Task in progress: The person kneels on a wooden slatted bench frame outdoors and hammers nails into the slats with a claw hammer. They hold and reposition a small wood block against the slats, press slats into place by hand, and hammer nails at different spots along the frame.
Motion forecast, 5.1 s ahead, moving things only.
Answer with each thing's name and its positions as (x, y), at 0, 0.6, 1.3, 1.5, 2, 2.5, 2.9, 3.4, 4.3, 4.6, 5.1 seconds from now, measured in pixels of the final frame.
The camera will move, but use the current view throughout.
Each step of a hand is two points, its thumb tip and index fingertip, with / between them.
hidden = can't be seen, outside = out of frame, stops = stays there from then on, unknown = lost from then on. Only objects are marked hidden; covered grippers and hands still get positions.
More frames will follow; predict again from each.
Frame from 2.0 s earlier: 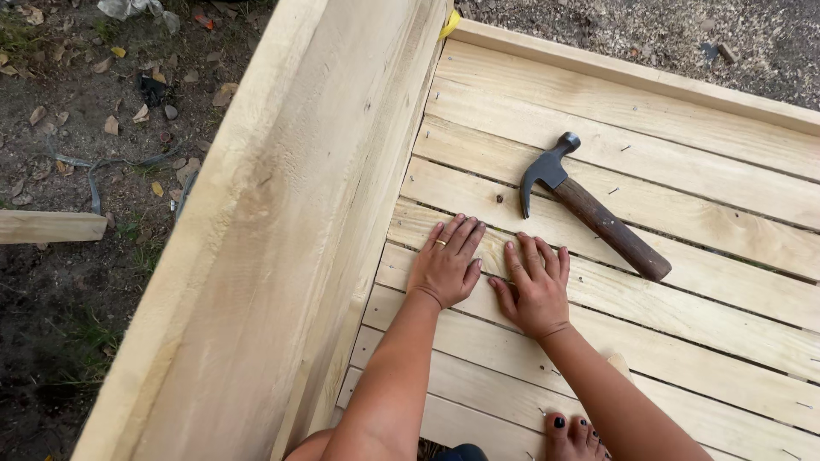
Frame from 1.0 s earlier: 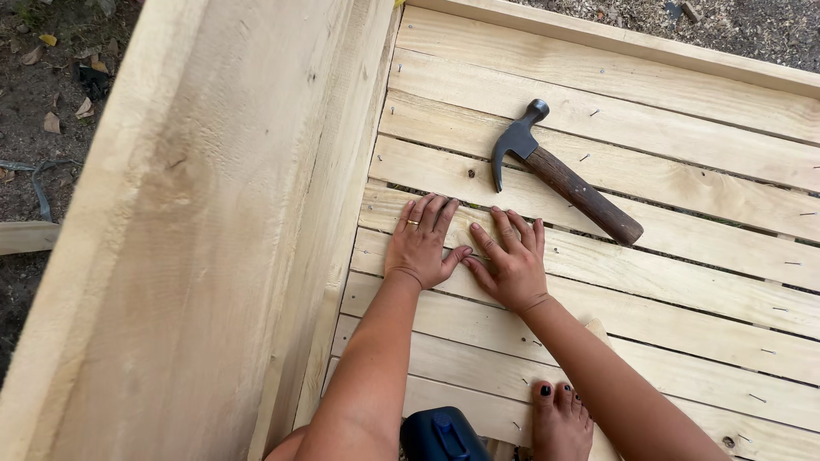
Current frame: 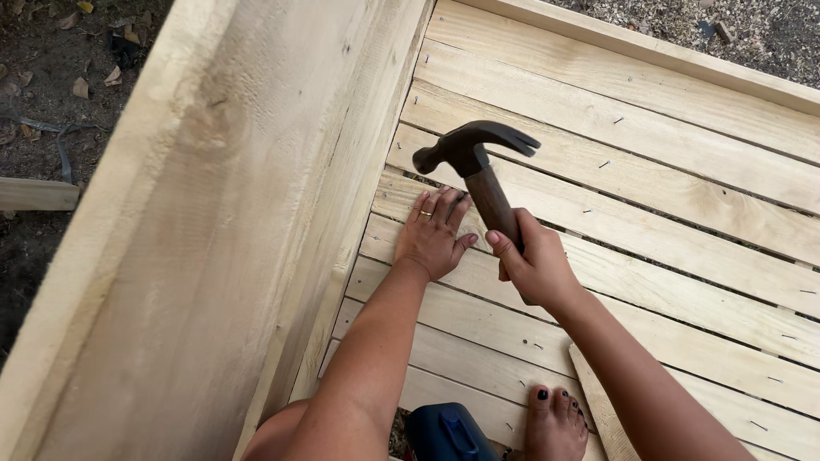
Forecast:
claw hammer with wooden handle: (492, 205) (464, 217) (457, 198) (441, 214) (428, 206) (539, 153) (614, 134) (614, 134) (612, 130) (541, 164) (448, 172)
left hand: (476, 233)/(468, 193) (471, 238)/(464, 206) (471, 235)/(466, 199) (470, 240)/(474, 203) (463, 234)/(471, 198) (478, 235)/(470, 189) (474, 235)/(468, 189) (471, 195)/(476, 151) (473, 192)/(473, 153) (474, 191)/(473, 153) (478, 207)/(473, 153)
right hand: (486, 235)/(498, 231) (458, 250)/(473, 229) (464, 238)/(479, 228) (447, 239)/(465, 219) (452, 244)/(466, 224) (538, 177)/(565, 170) (523, 166)/(559, 128) (474, 199)/(493, 160) (596, 146)/(637, 142) (527, 182)/(532, 192) (451, 205)/(471, 203)

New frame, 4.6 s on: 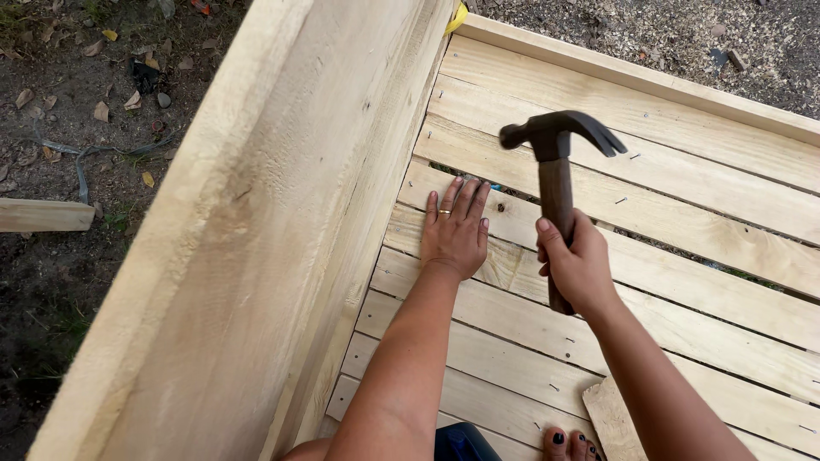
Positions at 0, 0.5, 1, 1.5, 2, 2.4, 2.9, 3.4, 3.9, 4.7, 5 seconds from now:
claw hammer with wooden handle: (556, 199) (461, 205) (452, 211) (459, 219) (475, 185) (469, 189) (447, 210) (667, 147) (665, 157) stops
left hand: (486, 219)/(485, 181) (490, 236)/(485, 181) (488, 222)/(487, 175) (491, 219)/(490, 179) (487, 223)/(486, 185) (484, 226)/(486, 192) (491, 226)/(495, 179) (488, 223)/(486, 182) (484, 200)/(484, 164) (492, 209)/(491, 169) (497, 204)/(494, 168)
right hand: (541, 214)/(546, 224) (463, 236)/(484, 235) (465, 241)/(484, 238) (474, 253)/(493, 247) (480, 225)/(502, 226) (474, 224)/(497, 223) (472, 241)/(492, 217) (648, 173)/(686, 156) (493, 205)/(513, 157) (502, 218)/(510, 181) (504, 216)/(511, 181)

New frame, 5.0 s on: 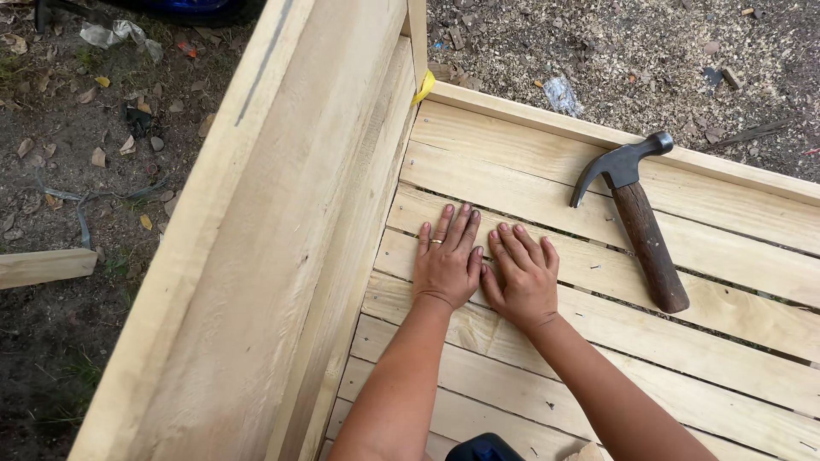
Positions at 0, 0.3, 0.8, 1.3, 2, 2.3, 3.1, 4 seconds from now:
claw hammer with wooden handle: (639, 220) (640, 219) (489, 236) (484, 222) (465, 222) (452, 219) (610, 87) (610, 87)
left hand: (479, 250)/(477, 213) (481, 246)/(480, 212) (481, 252)/(476, 228) (487, 254)/(483, 227) (486, 251)/(483, 208) (486, 251)/(479, 209) (473, 248)/(471, 209) (494, 208)/(488, 170)
right hand: (486, 265)/(491, 230) (607, 236)/(674, 214) (492, 257)/(498, 273) (485, 261)/(492, 266) (469, 253)/(491, 256) (458, 247)/(483, 240) (502, 211)/(534, 169) (507, 218)/(534, 180)

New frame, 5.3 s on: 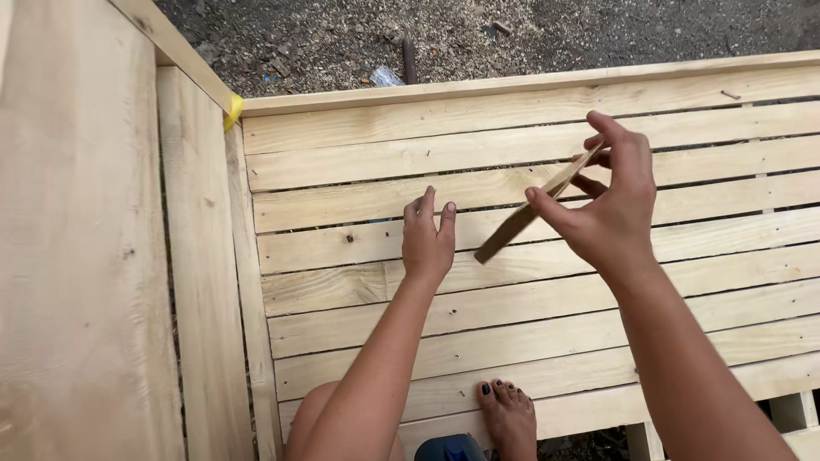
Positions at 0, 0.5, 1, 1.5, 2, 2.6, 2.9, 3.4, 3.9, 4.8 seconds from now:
claw hammer with wooden handle: (409, 64) (409, 64) (409, 64) (409, 64) (409, 64) (402, 55) (415, 20) outside (360, 75) (434, 38)
tapered wood block: (541, 200) (348, 186) (317, 224) (317, 224) (317, 224) (317, 224) (317, 224) (317, 224) (317, 224) (306, 87)
left hand: (449, 203)/(426, 189) (362, 179)/(346, 174) (403, 92)/(391, 76) (389, 91)/(384, 78) (404, 100)/(384, 74) (393, 99)/(374, 78) (396, 110)/(377, 73) (404, 33)/(379, 14) (342, 97)/(331, 81) (334, 82)/(278, 66)
right hand: (532, 197)/(578, 135) (438, 176)/(444, 170) (433, 77)/(435, 74) (437, 140)/(428, 132) (392, 135)/(380, 116) (391, 95)/(390, 95) (416, 32)/(410, 4) outside (382, 109)/(381, 89) (415, 59)/(429, 59)

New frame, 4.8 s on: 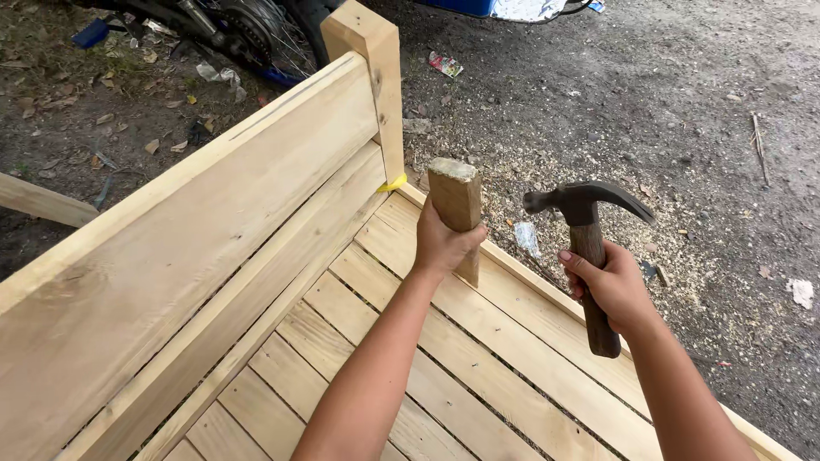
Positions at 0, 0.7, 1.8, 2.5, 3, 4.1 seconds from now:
claw hammer with wooden handle: (588, 256) (601, 194) (577, 308) (490, 354) stops
tapered wood block: (457, 218) (473, 220) (478, 236) (471, 234) (554, 298) (562, 307)
left hand: (483, 224)/(456, 184) (500, 235)/(477, 201) (501, 270)/(473, 230) (415, 279)/(380, 254) stops
right hand: (561, 255)/(573, 263) (564, 206)/(583, 221) (567, 318)/(578, 293) (481, 259)/(515, 213) (561, 318)/(559, 292) (566, 328)/(567, 307)

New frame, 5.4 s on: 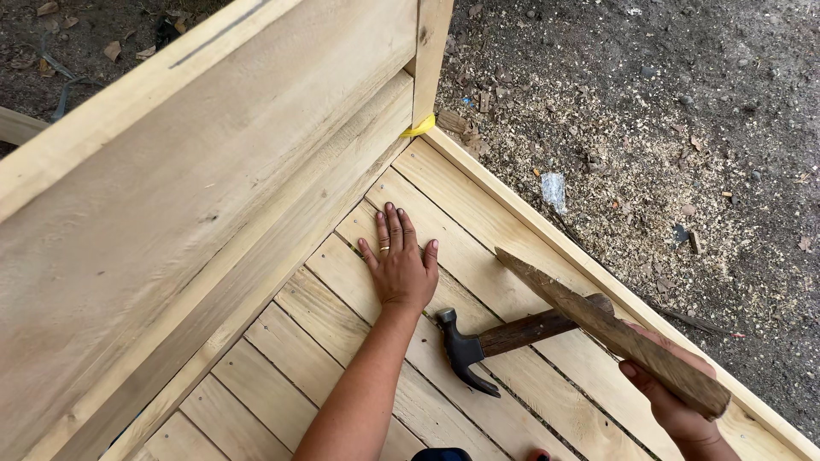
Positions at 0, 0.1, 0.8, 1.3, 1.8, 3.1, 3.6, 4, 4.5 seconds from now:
claw hammer with wooden handle: (515, 336) (515, 336) (515, 336) (515, 336) (517, 329) (444, 208) (463, 268) (518, 282) (498, 238)
tapered wood block: (615, 333) (616, 335) (617, 291) (619, 287) (614, 268) (603, 247) (639, 239) (382, 233) (416, 316)
left hand: (433, 240)/(399, 210) (433, 240)/(399, 209) (431, 240)/(396, 209) (584, 297)/(601, 253) (573, 273)/(589, 233) (555, 248)/(572, 233) (592, 252)/(612, 219) (374, 262)/(363, 221) (432, 257)/(423, 220)
right hand: (623, 366)/(630, 331) (626, 366)/(634, 331) (631, 319)/(634, 300) (623, 318)/(629, 282) (521, 335)/(524, 309) (437, 215)/(454, 217) (462, 292)/(471, 286) (511, 285)/(516, 302) (489, 250)/(501, 252)

